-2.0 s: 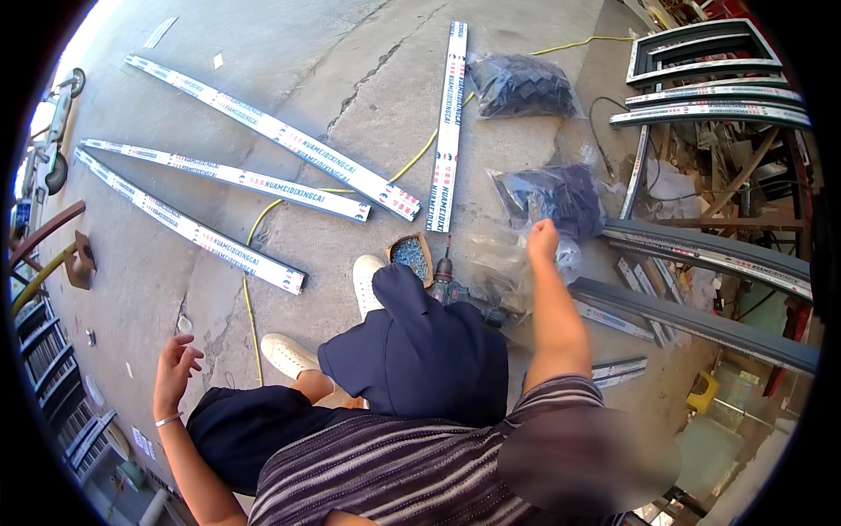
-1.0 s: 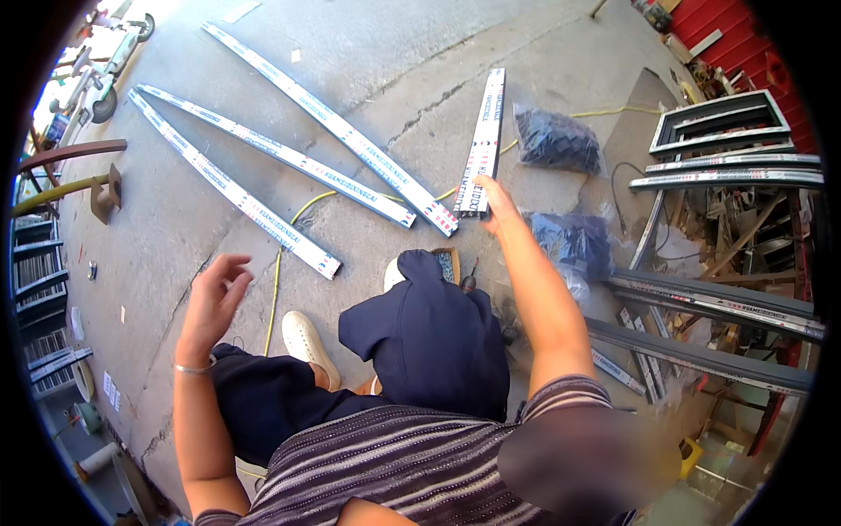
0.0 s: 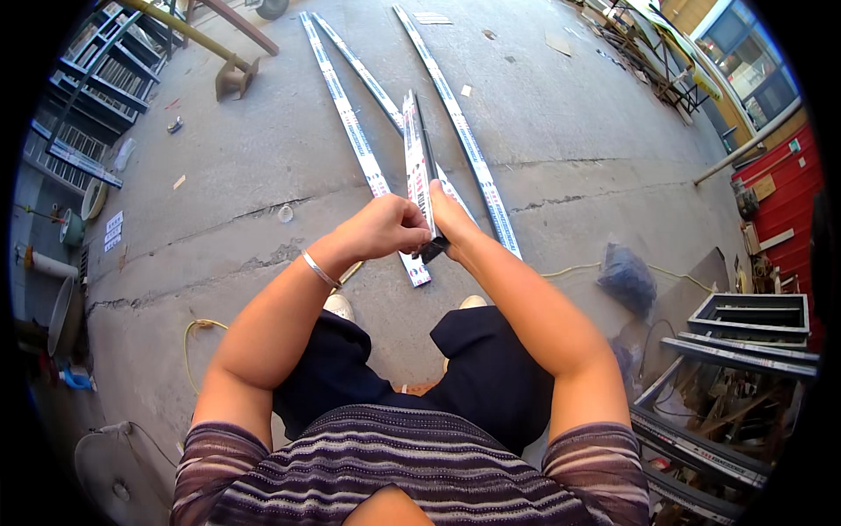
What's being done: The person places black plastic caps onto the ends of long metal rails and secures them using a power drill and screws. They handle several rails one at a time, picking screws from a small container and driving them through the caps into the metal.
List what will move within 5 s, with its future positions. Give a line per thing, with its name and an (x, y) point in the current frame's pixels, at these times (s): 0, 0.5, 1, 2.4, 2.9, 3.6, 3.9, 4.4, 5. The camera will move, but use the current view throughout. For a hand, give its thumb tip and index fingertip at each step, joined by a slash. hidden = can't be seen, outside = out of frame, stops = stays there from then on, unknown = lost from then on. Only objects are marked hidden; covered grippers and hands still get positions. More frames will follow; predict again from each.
short metal rail with white printed film: (418, 164) (431, 163) (436, 152) (431, 157) (405, 160) (364, 138) (367, 142) stops
left hand: (428, 234)/(420, 239) (434, 233)/(426, 238) (440, 238)/(436, 242) (429, 228)/(423, 220) (387, 145)/(389, 161) (377, 116)/(376, 140) (380, 122)/(379, 143) (387, 131)/(383, 146) (384, 128)/(381, 138)
right hand: (435, 178)/(416, 198) (442, 180)/(428, 195) (440, 171)/(445, 187) (441, 171)/(436, 190) (433, 180)/(421, 200) (376, 241)/(397, 241) (382, 242)/(390, 249) (386, 251)/(396, 258) (397, 257)/(401, 260)

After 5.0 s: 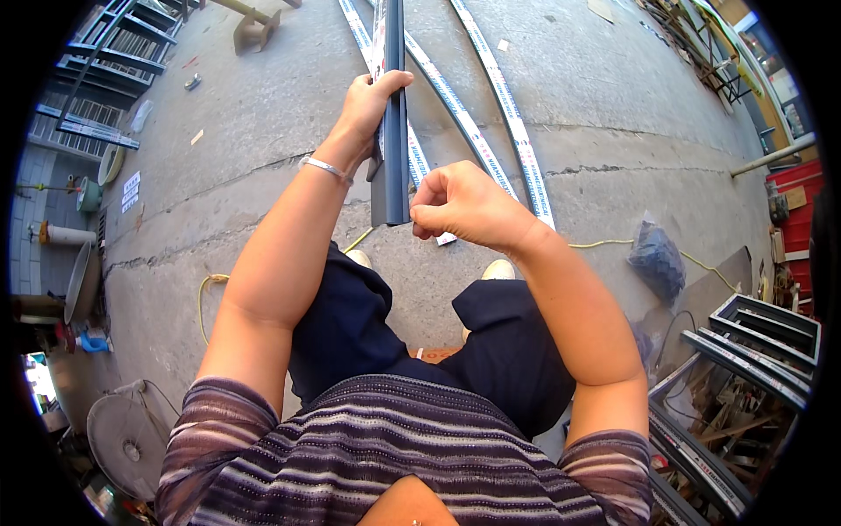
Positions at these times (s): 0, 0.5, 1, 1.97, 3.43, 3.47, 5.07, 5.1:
short metal rail with white printed film: (392, 87) (382, 82) (379, 87) (273, 93) (191, 123) (191, 121) (218, 106) (217, 104)
long metal rail with white printed film: (453, 105) (453, 105) (453, 105) (453, 105) (453, 105) (453, 105) (448, 83) (436, 83)
long metal rail with white printed film: (367, 50) (367, 50) (367, 50) (385, 99) (360, 104) (361, 103) (402, 121) (402, 121)
left hand: (409, 70)/(405, 81) (397, 63)/(395, 77) (395, 60)/(393, 77) (280, 92)/(291, 86) (209, 120)/(217, 104) (211, 118)/(221, 103) (224, 102)/(241, 89) (223, 104)/(240, 91)
right hand: (419, 214)/(423, 218) (408, 203)/(411, 202) (425, 174)/(433, 164) (426, 223)/(446, 211) (379, 218)/(395, 216) (386, 219)/(405, 217) (471, 238)/(479, 230) (466, 234)/(471, 228)

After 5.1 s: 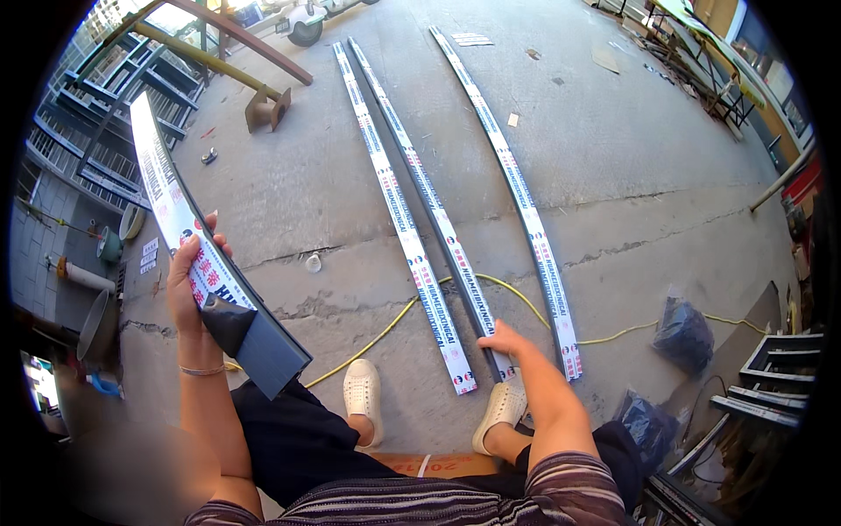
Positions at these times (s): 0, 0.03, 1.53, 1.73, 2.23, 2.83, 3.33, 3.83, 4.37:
short metal rail with white printed film: (188, 237) (187, 233) (251, 179) (278, 180) (316, 199) (246, 206) (252, 208) (222, 230) (232, 253)
long metal rail with white printed film: (430, 197) (417, 202) (568, 233) (577, 222) (540, 204) (504, 215) (494, 224) (492, 212) (483, 212)
left hand: (192, 234)/(211, 216) (191, 236)/(210, 217) (285, 208)/(271, 190) (311, 211)/(290, 193) (354, 212)/(318, 202) (283, 214)/(254, 209) (282, 212)/(252, 206) (257, 226)/(233, 220) (283, 270)/(299, 247)
right hand: (478, 341)/(488, 330) (472, 339)/(479, 329) (554, 371)/(557, 378) (544, 359)/(543, 362) (491, 294)/(482, 305) (456, 275)/(442, 290) (450, 272)/(434, 289) (456, 260)/(429, 274) (457, 261)/(423, 264)

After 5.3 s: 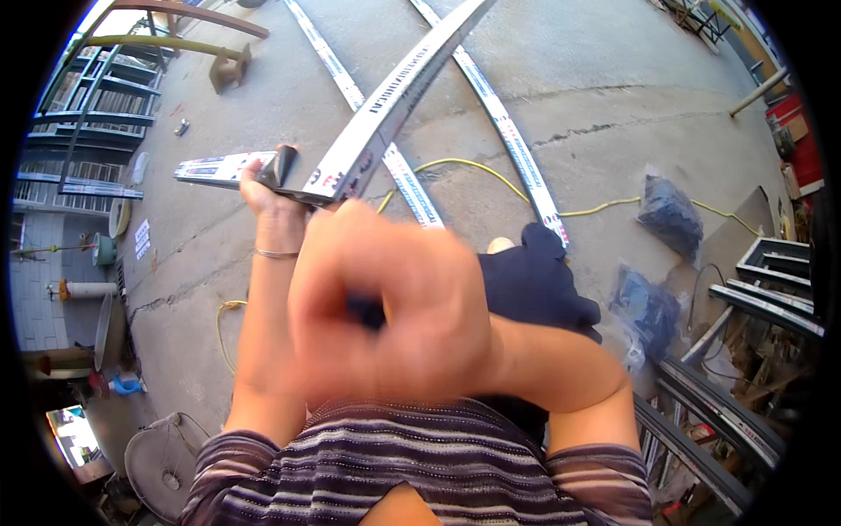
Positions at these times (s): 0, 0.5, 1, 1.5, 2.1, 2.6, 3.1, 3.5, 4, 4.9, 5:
short metal rail with white printed film: (236, 168) (222, 170) (200, 156) (206, 148) (223, 159) (185, 162) (179, 170) (183, 163) (183, 170) (191, 160) (190, 160)
long metal rail with white printed film: (401, 92) (335, 91) (336, 43) (356, 41) (351, 69) (327, 55) (317, 57) (313, 56) (311, 64) stops
small metal screw: hidden hidden hidden hidden hidden hidden hidden (589, 279) (576, 277) (549, 272) (551, 269)
left hand: (254, 158)/(278, 143) (228, 155)/(250, 140) (200, 148)/(217, 134) (214, 143)/(229, 129) (215, 154)/(236, 138) (192, 152)/(206, 138) (206, 167)/(198, 162) (223, 154)/(212, 153) (222, 161)/(216, 157) (232, 161)/(219, 158) (232, 162)/(219, 158)
right hand: (277, 329)/(318, 299) (670, 270)/(631, 268) (692, 483)/(669, 485) (689, 509)/(679, 517) (665, 523)/outside (550, 270)/(551, 267) (536, 261)/(538, 263) (575, 278)/(577, 277) (560, 294)/(558, 298) (549, 270)/(548, 272) (553, 266)/(553, 266)

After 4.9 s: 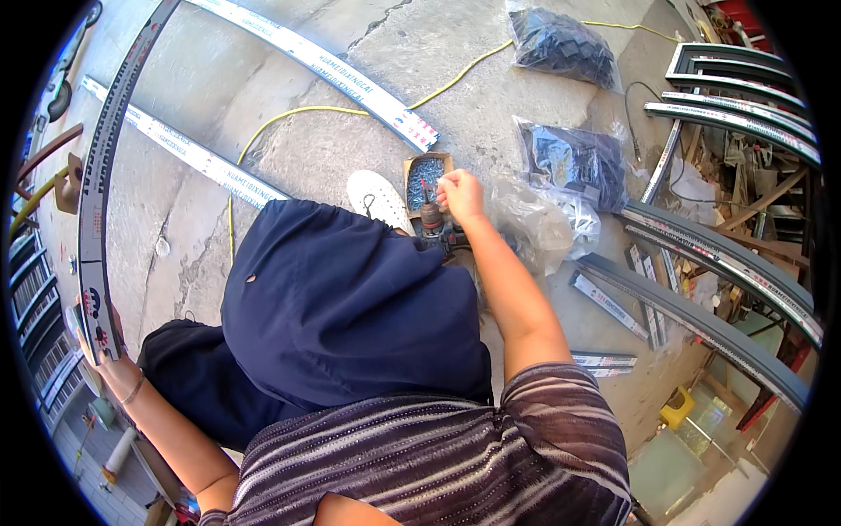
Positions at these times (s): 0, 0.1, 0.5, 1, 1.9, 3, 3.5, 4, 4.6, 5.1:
short metal rail with white printed film: (75, 323) (74, 324) (73, 325) (75, 324) (81, 312) (103, 331) (98, 325) stops
long metal rail with white printed film: (101, 151) (98, 152) (101, 158) (99, 158) (109, 156) (113, 149) (116, 140) (120, 133) (113, 145) (106, 162)
gray and red cordless drill: (438, 233) (438, 233) (438, 233) (438, 233) (451, 239) (159, 425) hidden hidden hidden hidden
small metal screw: (439, 180) (441, 175) (412, 171) (422, 171) (438, 171) hidden (104, 268) (112, 271) (120, 269) (133, 244)
left hand: (97, 294)/(90, 298) (97, 294)/(89, 298) (82, 314)/(76, 308) (84, 318)/(78, 308) (79, 312)/(78, 296) (91, 305)/(93, 275) stops
right hand: (437, 178)/(438, 180) (441, 171)/(441, 171) (413, 170)/(418, 172) (419, 165)/(425, 169) (471, 244)/(462, 218) (347, 197)/(349, 190) (248, 264)/(203, 236) (235, 262)/(194, 232) (221, 255)/(190, 242) (238, 227)/(205, 226)

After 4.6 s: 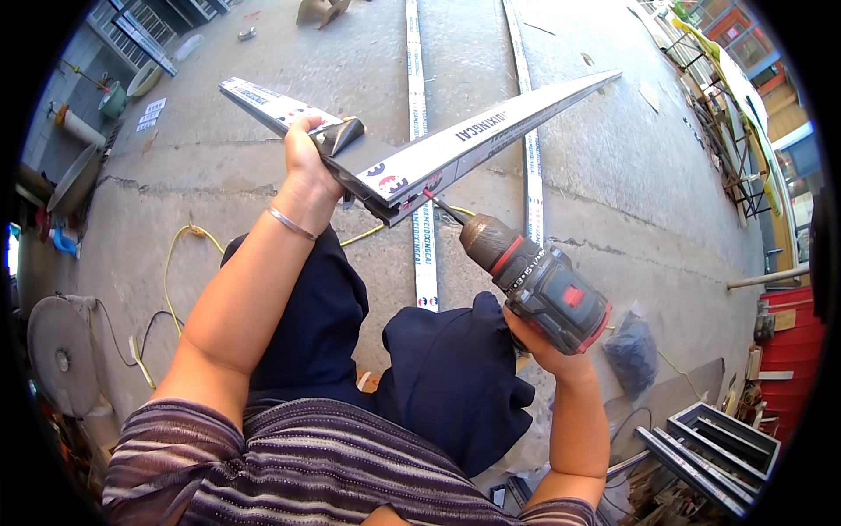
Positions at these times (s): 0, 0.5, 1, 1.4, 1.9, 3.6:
short metal rail with white printed film: (292, 118) (293, 120) (293, 117) (292, 114) (291, 114) (268, 94)
long metal rail with white printed film: (489, 129) (481, 130) (481, 131) (479, 130) (478, 133) (416, 82)
gray and red cordless drill: (543, 287) (546, 282) (551, 280) (554, 284) (554, 290) (513, 396)
left hand: (318, 111)/(354, 115) (316, 113)/(355, 116) (315, 111)/(356, 115) (311, 108)/(352, 112) (314, 109)/(355, 114) (285, 86)/(305, 83)
right hand: (509, 312)/(518, 291) (510, 304)/(512, 286) (511, 299)/(510, 281) (506, 309)/(506, 285) (510, 301)/(510, 287) (513, 413)/(538, 390)

